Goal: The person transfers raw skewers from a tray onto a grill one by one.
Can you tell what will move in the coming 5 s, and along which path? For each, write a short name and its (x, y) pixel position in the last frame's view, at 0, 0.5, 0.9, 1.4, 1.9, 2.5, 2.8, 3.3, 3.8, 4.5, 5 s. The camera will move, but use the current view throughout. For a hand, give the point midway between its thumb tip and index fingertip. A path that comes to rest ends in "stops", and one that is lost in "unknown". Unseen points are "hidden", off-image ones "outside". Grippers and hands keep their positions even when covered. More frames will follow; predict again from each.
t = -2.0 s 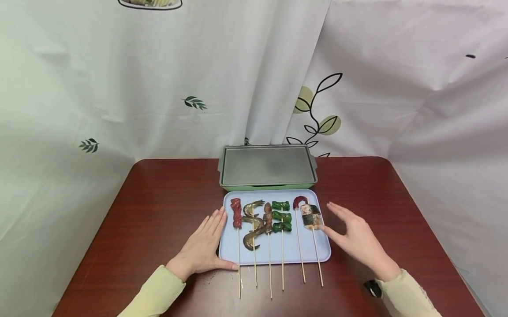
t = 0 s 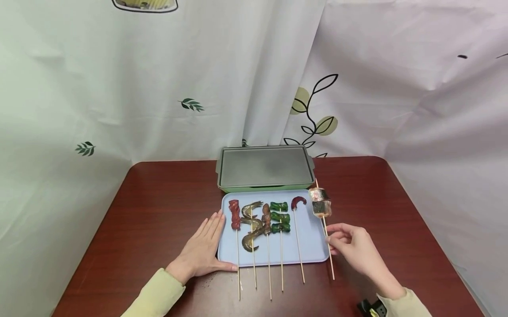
fish chunk skewer: (321, 204) (311, 177) (301, 158) (298, 160) stops
right hand: (326, 237) (317, 207) (303, 181) (300, 178) (300, 180) (302, 180) (306, 184) (312, 203) (304, 233) (295, 250) (296, 249)

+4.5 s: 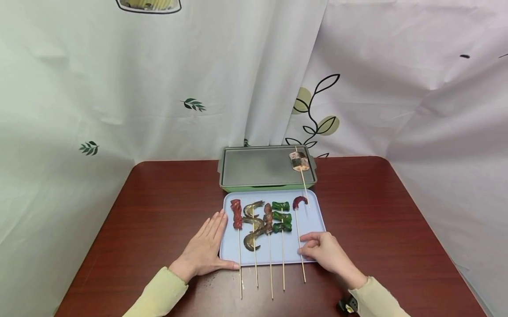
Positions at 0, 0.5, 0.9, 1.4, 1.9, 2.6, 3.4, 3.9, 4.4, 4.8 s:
curved dark red tentacle skewer: (297, 202) (295, 201) (294, 198) (290, 195) (285, 189) (286, 160) (284, 143) (286, 150) stops
right hand: (297, 250) (297, 249) (299, 246) (299, 247) (297, 245) (298, 215) (289, 179) stops

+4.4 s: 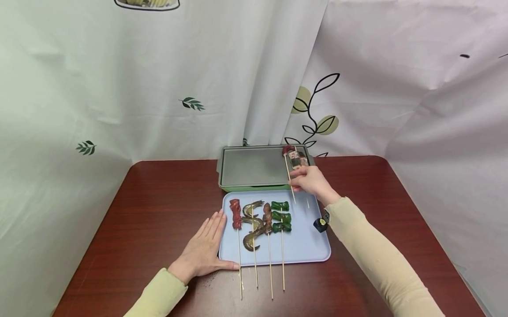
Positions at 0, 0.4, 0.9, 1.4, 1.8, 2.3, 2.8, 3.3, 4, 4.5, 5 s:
green pepper skewer: (281, 217) (281, 217) (281, 217) (281, 217) (281, 217) (281, 217) (281, 218) (282, 215) (281, 210) (279, 204) (279, 186)
right hand: (287, 179) (288, 179) (293, 190) (294, 217) (289, 237) (282, 250) (278, 252) (282, 250) (288, 245) (286, 240) (287, 221)

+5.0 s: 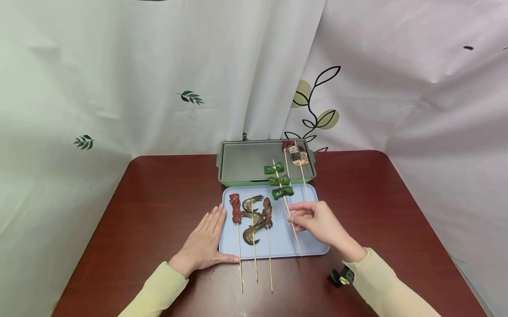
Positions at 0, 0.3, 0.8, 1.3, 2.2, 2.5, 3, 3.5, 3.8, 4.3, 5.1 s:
green pepper skewer: (279, 181) (281, 165) (276, 148) (274, 152) stops
right hand: (287, 216) (286, 196) (278, 174) (274, 172) (275, 169) (277, 170) (279, 194) (278, 224) (276, 236) (267, 242) (265, 245)

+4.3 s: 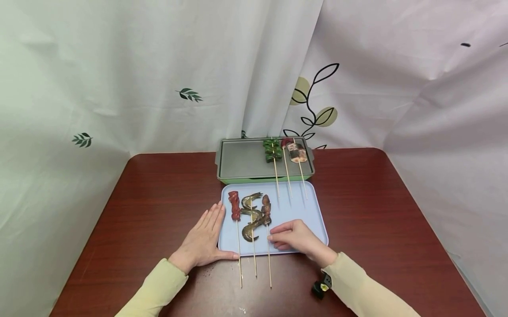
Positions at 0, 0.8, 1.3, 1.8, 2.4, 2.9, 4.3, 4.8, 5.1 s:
brown meat skewer: (267, 210) (266, 209) (267, 208) (263, 202) (261, 173) (261, 145) (258, 151) stops
right hand: (266, 239) (264, 242) (267, 240) (269, 236) (268, 206) (262, 172) (256, 169) (257, 166) (258, 174)

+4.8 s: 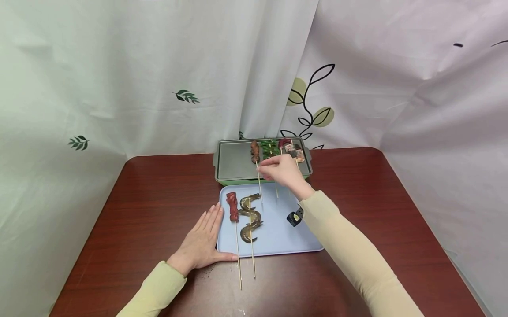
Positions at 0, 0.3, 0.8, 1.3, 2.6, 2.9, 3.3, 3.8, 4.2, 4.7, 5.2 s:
raw shrimp skewer: (250, 215) (250, 215) (250, 215) (250, 215) (250, 214) (250, 213) (252, 212) (254, 211) (253, 211) (245, 202) (240, 170)
right hand: (255, 166) (256, 175) (257, 197) (258, 221) (246, 253) (250, 250) (260, 244) (263, 242) (265, 241) (259, 237) (247, 201)

